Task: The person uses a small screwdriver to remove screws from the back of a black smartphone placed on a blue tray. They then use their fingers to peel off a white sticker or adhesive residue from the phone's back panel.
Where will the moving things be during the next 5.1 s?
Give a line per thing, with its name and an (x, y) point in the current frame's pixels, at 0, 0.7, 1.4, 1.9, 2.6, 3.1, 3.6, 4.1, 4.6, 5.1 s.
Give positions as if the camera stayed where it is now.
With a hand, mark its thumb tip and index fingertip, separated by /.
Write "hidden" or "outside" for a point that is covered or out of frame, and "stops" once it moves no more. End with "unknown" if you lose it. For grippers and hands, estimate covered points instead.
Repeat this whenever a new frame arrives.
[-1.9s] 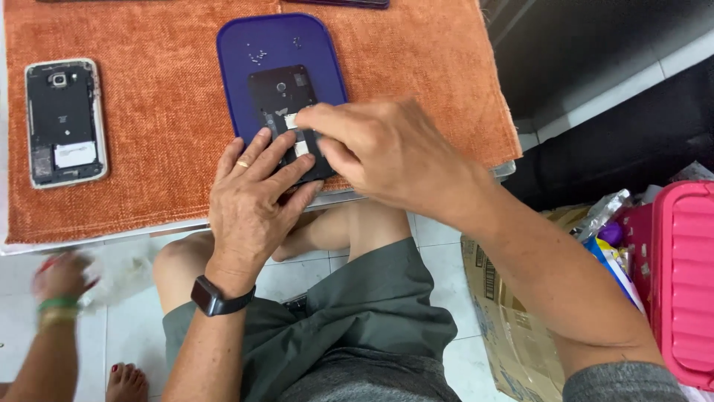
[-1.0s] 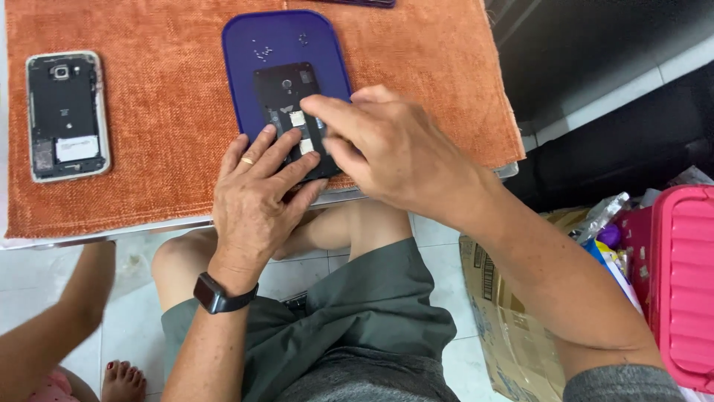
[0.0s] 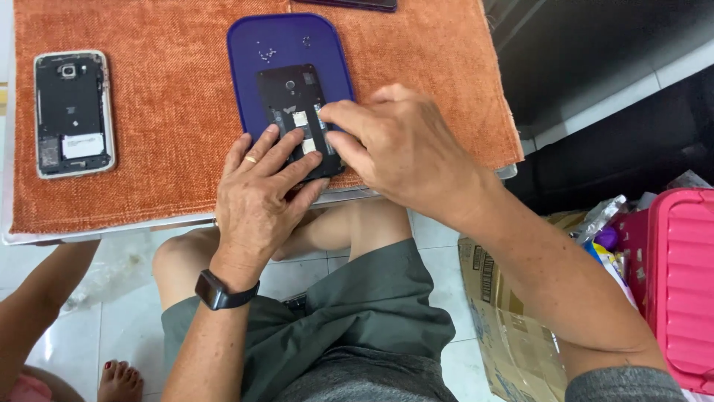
right hand: (332, 132)/(326, 115) (345, 128)/(323, 119) (351, 140)/(306, 133) (334, 124)/(333, 122) (337, 128)/(327, 121) (341, 129)/(321, 116) (333, 135)/(314, 108) (349, 134)/(318, 96) (338, 127)/(326, 110) (336, 139)/(312, 131)

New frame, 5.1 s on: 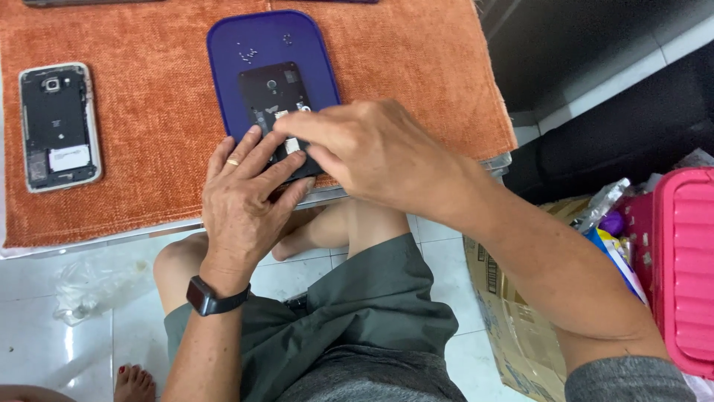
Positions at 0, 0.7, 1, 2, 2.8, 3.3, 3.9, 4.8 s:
right hand: (310, 139)/(283, 132) (309, 127)/(290, 123) (309, 129)/(288, 118) (305, 144)/(264, 128) (301, 134)/(275, 117) (312, 133)/(270, 115) (303, 123)/(293, 111) (306, 128)/(285, 106)

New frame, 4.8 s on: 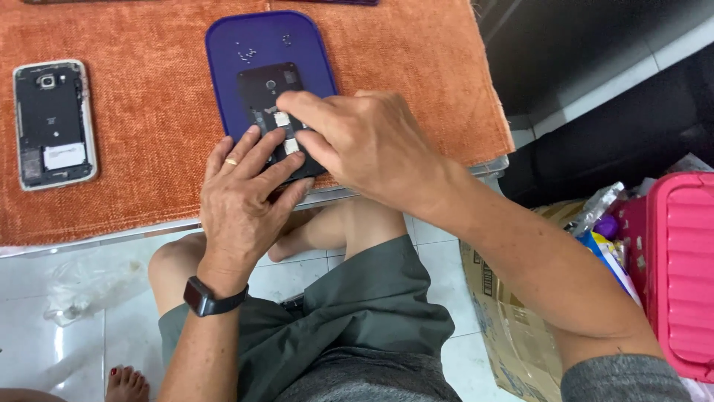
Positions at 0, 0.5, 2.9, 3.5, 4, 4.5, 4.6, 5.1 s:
small gold precision screwdriver: hidden hidden (454, 122) (448, 122) (446, 119) (403, 40) (384, 27) (341, 12)
left hand: (307, 177)/(299, 157) (310, 175)/(300, 156) (154, 375)/(144, 382) outside unknown
right hand: (307, 128)/(287, 105) (316, 134)/(272, 114) (459, 97)/(469, 72) (456, 99)/(468, 73) (452, 100)/(468, 72) (409, 35)/(419, 12) (386, 16)/outside outside

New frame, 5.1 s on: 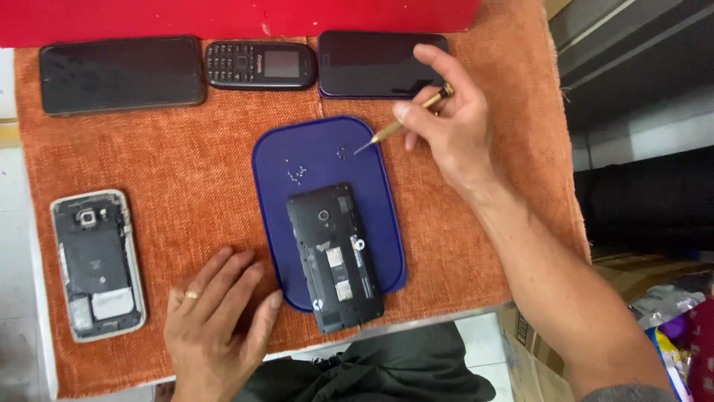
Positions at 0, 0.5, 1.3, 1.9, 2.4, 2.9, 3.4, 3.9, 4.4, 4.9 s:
small gold precision screwdriver: (404, 121) (398, 124) (398, 116) (422, 124) (425, 268) (391, 313) (379, 315) (377, 315) (380, 315) (378, 309)
left hand: (280, 289)/(263, 270) (273, 279)/(264, 266) (270, 277)/(263, 266) (269, 278)/(268, 266) (286, 270)/(265, 237) (320, 275)/(260, 221) (333, 298)/(267, 219) stops
right hand: (397, 108)/(416, 49) (390, 115)/(414, 55) (389, 110)/(416, 53) (420, 124)/(457, 60) (424, 266)/(468, 196) (394, 310)/(421, 257) (378, 313)/(398, 259) (375, 311)/(393, 259) (380, 312)/(402, 259) (378, 305)/(399, 252)

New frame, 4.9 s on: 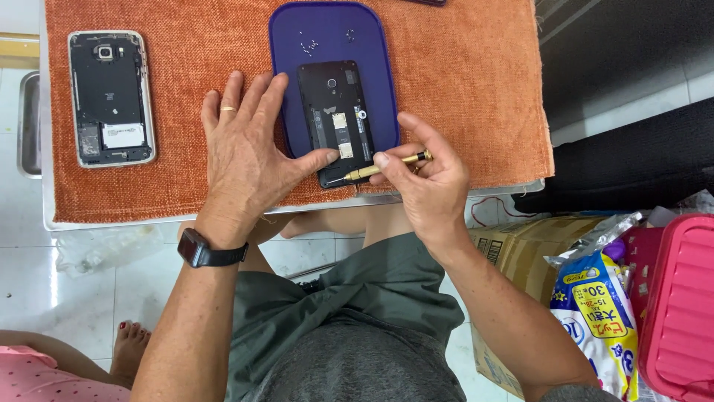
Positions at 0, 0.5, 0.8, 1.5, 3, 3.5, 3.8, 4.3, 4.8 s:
left hand: (337, 156)/(283, 78) (337, 156)/(282, 78) (337, 156)/(283, 78) (337, 156)/(284, 79) (313, 143)/(291, 94) (314, 142)/(291, 94) (318, 141)/(289, 93) (319, 144)/(290, 94) (315, 140)/(289, 89)
right hand: (379, 159)/(400, 115) (376, 161)/(397, 119) (376, 161)/(396, 118) (375, 162)/(394, 119) (280, 202)/(282, 153) (277, 214)/(281, 158) (297, 179)/(275, 150) (289, 159)/(282, 143) (281, 212)/(285, 157)

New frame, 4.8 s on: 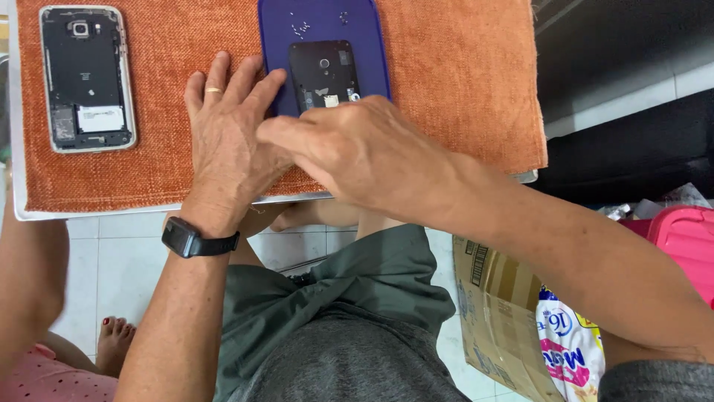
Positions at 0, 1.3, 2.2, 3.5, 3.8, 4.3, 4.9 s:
left hand: (308, 128)/(281, 74) (308, 128)/(280, 74) (324, 142)/(282, 73) (318, 138)/(293, 79) (312, 136)/(286, 70) (317, 139)/(278, 64) (322, 138)/(279, 66)
right hand: (273, 201)/(277, 144) (290, 177)/(286, 127) (309, 150)/(287, 147) (305, 143)/(288, 137) (296, 145)/(286, 144) (296, 152)/(286, 146) (310, 148)/(276, 141)

